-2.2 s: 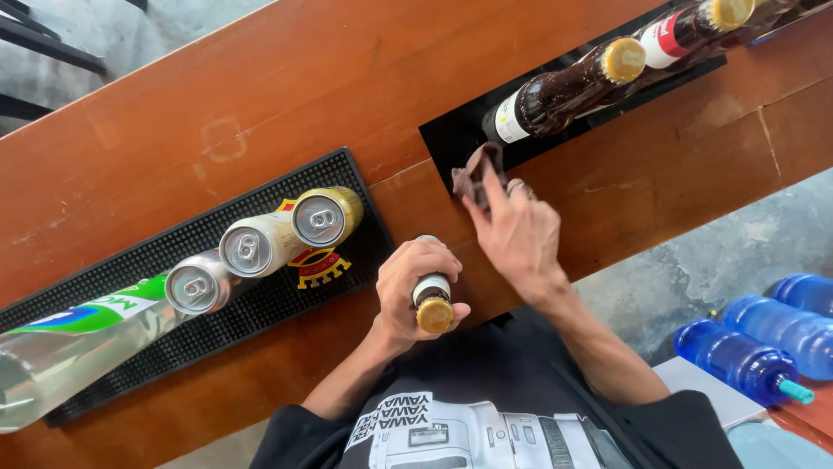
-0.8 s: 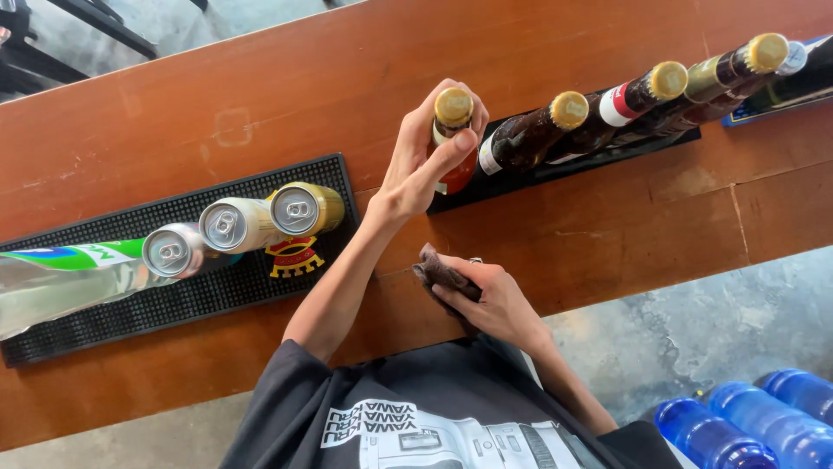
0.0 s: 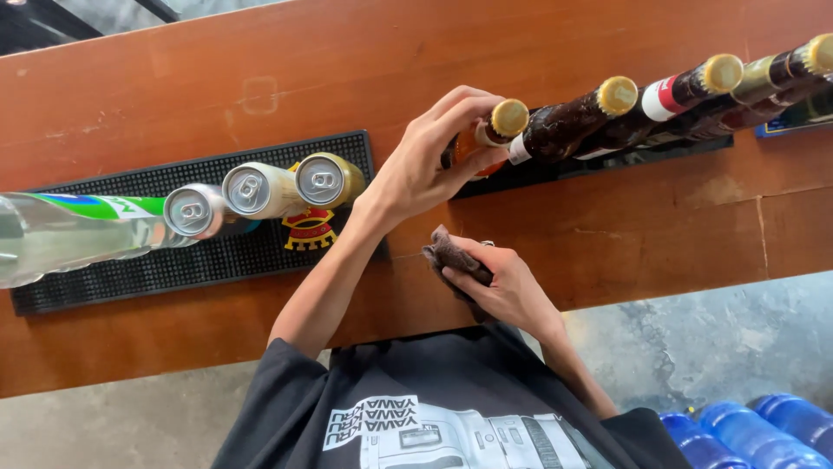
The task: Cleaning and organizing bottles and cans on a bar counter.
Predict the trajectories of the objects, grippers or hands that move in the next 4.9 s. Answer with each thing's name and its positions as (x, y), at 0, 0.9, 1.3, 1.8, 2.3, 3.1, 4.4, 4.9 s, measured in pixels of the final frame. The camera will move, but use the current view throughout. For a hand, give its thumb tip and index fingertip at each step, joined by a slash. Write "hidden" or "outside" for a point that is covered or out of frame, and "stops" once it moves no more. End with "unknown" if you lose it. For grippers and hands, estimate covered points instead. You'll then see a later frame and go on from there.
brown cleaning cloth: (457, 261) (511, 252) (616, 223) (603, 218) (625, 232) (604, 231) (626, 196) (530, 177)
orange bottle with gold cap: (482, 146) (499, 141) stops
dark brown bottle with white label: (562, 129) (562, 129) (562, 129) (562, 129) (562, 129) (562, 129) (547, 203) (551, 210)
left hand: (503, 155)/(508, 109) (500, 173)/(501, 169) (603, 200)/(603, 199) (632, 208)/(623, 201) (661, 202)/(653, 202) (656, 57)/(659, 36) (644, 203)/(613, 179) (621, 224)/(618, 218)
right hand: (445, 273)/(439, 243) (492, 262)/(480, 236) (594, 217)/(574, 202) (599, 219)/(579, 186) (609, 221)/(590, 214) (606, 214)/(579, 203) (652, 219)/(613, 171) (534, 208)/(538, 209)

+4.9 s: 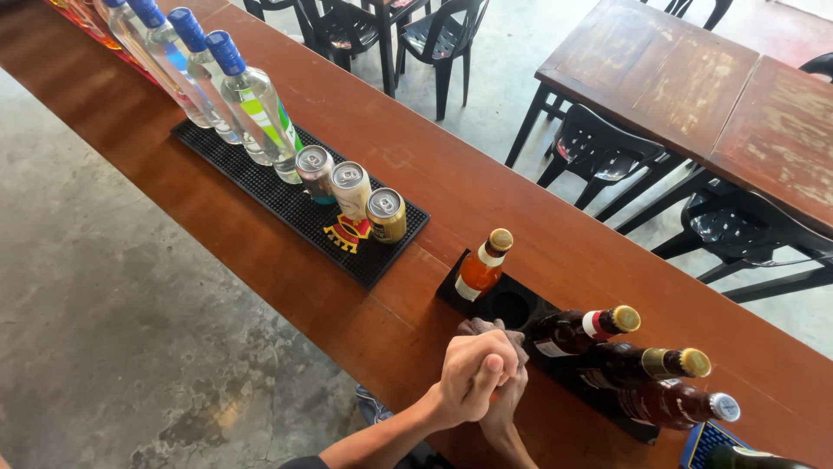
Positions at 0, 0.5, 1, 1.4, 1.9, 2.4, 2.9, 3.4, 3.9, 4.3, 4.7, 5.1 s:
brown cleaning cloth: (501, 339) (518, 370) (505, 363) (490, 359) (498, 358) (511, 368) (513, 366) (509, 377) (531, 356) (551, 320) (562, 323) (526, 345)
dark brown bottle with white label: (492, 367) (497, 360) (487, 367) (481, 367) (487, 368) (490, 368) (494, 372) (499, 367) (502, 371) (497, 351) stops
left hand: (500, 357)/(509, 369) (506, 353)/(525, 325) (487, 359)/(479, 329) (486, 364)/(473, 331) (492, 357)/(489, 346) (490, 357)/(485, 349) (492, 361)/(488, 353) (500, 355)/(500, 350) (503, 349)/(504, 342) (496, 295)/(520, 280) (515, 290)/(529, 276) (510, 315)/(527, 309)
right hand: (485, 359)/(487, 366) (476, 347)/(487, 330) (505, 365)/(518, 329) (492, 357)/(483, 336) (504, 354)/(491, 334) (512, 354)/(498, 326) (522, 361)/(507, 328) (518, 353)/(498, 332) (544, 344)/(546, 330) (569, 313)/(561, 305) (595, 346)/(599, 307) (501, 393)/(551, 290)

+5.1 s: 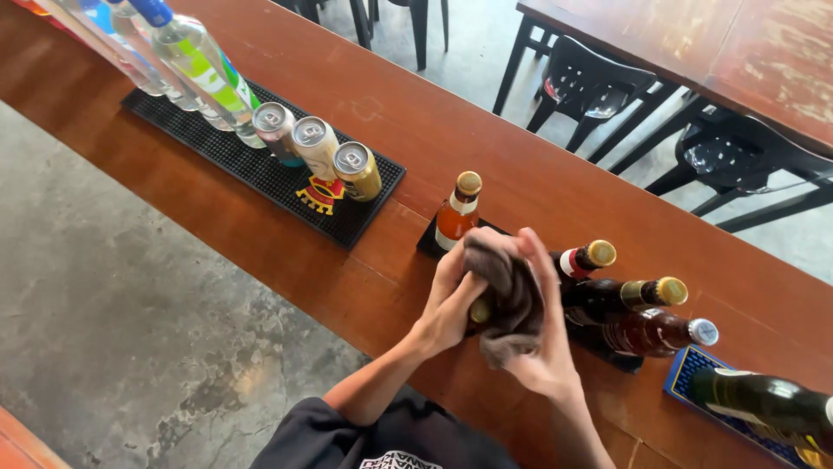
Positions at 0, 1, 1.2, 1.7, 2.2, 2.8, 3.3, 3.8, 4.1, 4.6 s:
brown cleaning cloth: (508, 294) (501, 283) (505, 284) (508, 340) (499, 306) (492, 297) (511, 318) (502, 308) (523, 321) (511, 333)
dark brown bottle with white label: (476, 314) (479, 317) (472, 317) (466, 327) (482, 326) (484, 335) (478, 337) (480, 323) stops
left hand: (490, 266)/(507, 258) (466, 318)/(464, 256) (462, 320)/(461, 265) (486, 336)/(482, 306) (505, 340)/(488, 305) (500, 353)/(502, 316) (484, 351)/(482, 292) (501, 341)/(490, 297) (503, 331)/(497, 299) (494, 331)/(498, 304)
right hand: (486, 344)/(531, 236) (492, 312)/(476, 298) (486, 317)/(469, 304) (472, 353)/(465, 320) (484, 318)/(474, 318) (491, 328)/(477, 313) (489, 342)/(471, 329) (498, 321)/(500, 302) (485, 345)/(477, 337) (470, 338)/(466, 325)

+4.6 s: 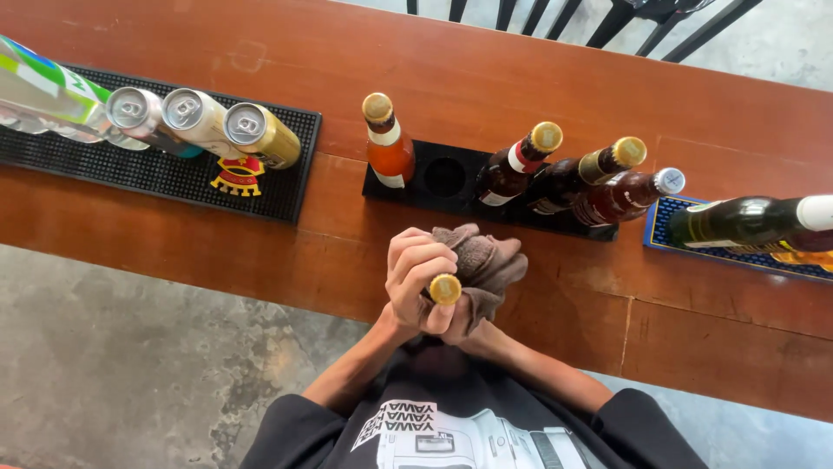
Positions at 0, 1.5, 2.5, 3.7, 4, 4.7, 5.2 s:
brown cleaning cloth: (483, 268) (411, 160) (414, 197) (433, 168) (427, 199) (441, 208) (487, 232)
dark brown bottle with white label: (440, 289) (350, 261) (348, 265) (350, 267) (345, 261) (335, 246) (336, 248)
left hand: (455, 292)/(450, 260) (355, 278)/(375, 249) (346, 288)/(375, 253) (352, 288)/(375, 253) (350, 284)/(371, 247) (342, 266)/(360, 230) (340, 267)/(358, 231)
right hand: (444, 290)/(437, 279) (414, 176)/(417, 136) (413, 225)/(416, 194) (427, 210)/(441, 171) (429, 235)/(429, 189) (424, 229)/(450, 194) (482, 240)/(505, 209)

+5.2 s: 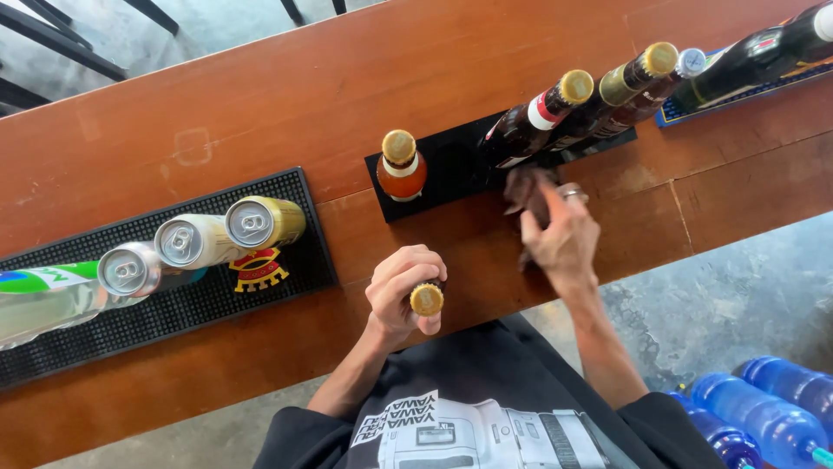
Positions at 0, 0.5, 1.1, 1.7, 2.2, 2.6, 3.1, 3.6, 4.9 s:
brown cleaning cloth: (527, 202) (519, 201) (559, 177) (594, 169) (474, 188) (458, 164) (482, 210) (462, 213) (492, 268)
dark brown bottle with white label: (424, 294) (428, 292) (429, 287) (429, 289) (430, 285) (428, 288) (425, 293) (424, 291) (440, 254)
left hand: (442, 311)/(433, 267) (445, 306)/(436, 266) (442, 305)/(433, 265) (445, 305)/(436, 266) (446, 302)/(437, 263) (444, 304)/(436, 266) (440, 317)/(434, 269) (440, 310)/(432, 268) (471, 259)/(454, 226)
right hand: (525, 211)/(535, 172) (525, 212)/(528, 173) (561, 188)/(579, 151) (588, 183)/(613, 141) (473, 208)/(486, 159) (451, 185)/(478, 130) (479, 228)/(491, 182) (462, 238)/(480, 181) (496, 285)/(466, 237)

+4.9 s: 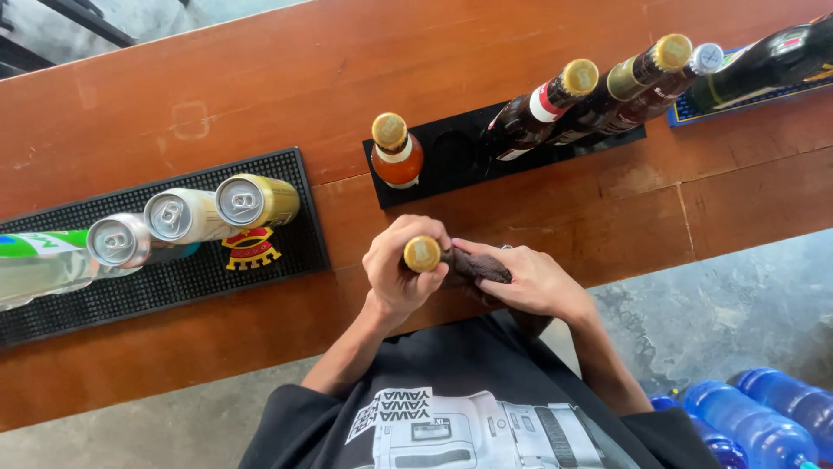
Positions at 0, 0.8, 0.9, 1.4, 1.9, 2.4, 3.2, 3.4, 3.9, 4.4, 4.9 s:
brown cleaning cloth: (479, 270) (531, 258) (536, 255) (553, 252) (550, 253) (545, 254) (543, 255) (541, 254) (551, 250) (571, 241) (706, 208)
dark brown bottle with white label: (419, 257) (510, 143) (513, 134) (503, 138) (522, 129) (535, 134) (550, 142) (550, 138) (615, 109) stops
dark bottle with red and white neck label: (531, 116) (531, 116) (531, 116) (531, 116) (531, 116) (531, 116) (531, 116) (531, 116) (531, 116) (525, 106) (528, 197)
left hand: (451, 262)/(436, 228) (518, 123)/(503, 98) (516, 111)/(500, 93) (509, 115)/(491, 103) (559, 96)/(521, 57) (524, 124)/(525, 84) (506, 132)/(516, 97) (505, 132)/(503, 100) (588, 124)/(578, 50) (605, 90)/(586, 57) (645, 182)/(636, 146)
right hand: (482, 286)/(455, 237) (540, 277)/(514, 231) (547, 275)/(519, 231) (567, 264)/(531, 224) (564, 268)/(523, 233) (558, 271)/(520, 237) (554, 272)/(517, 238) (554, 272)/(517, 238) (562, 264)/(525, 229) (615, 206)/(561, 217) (716, 166)/(642, 169)

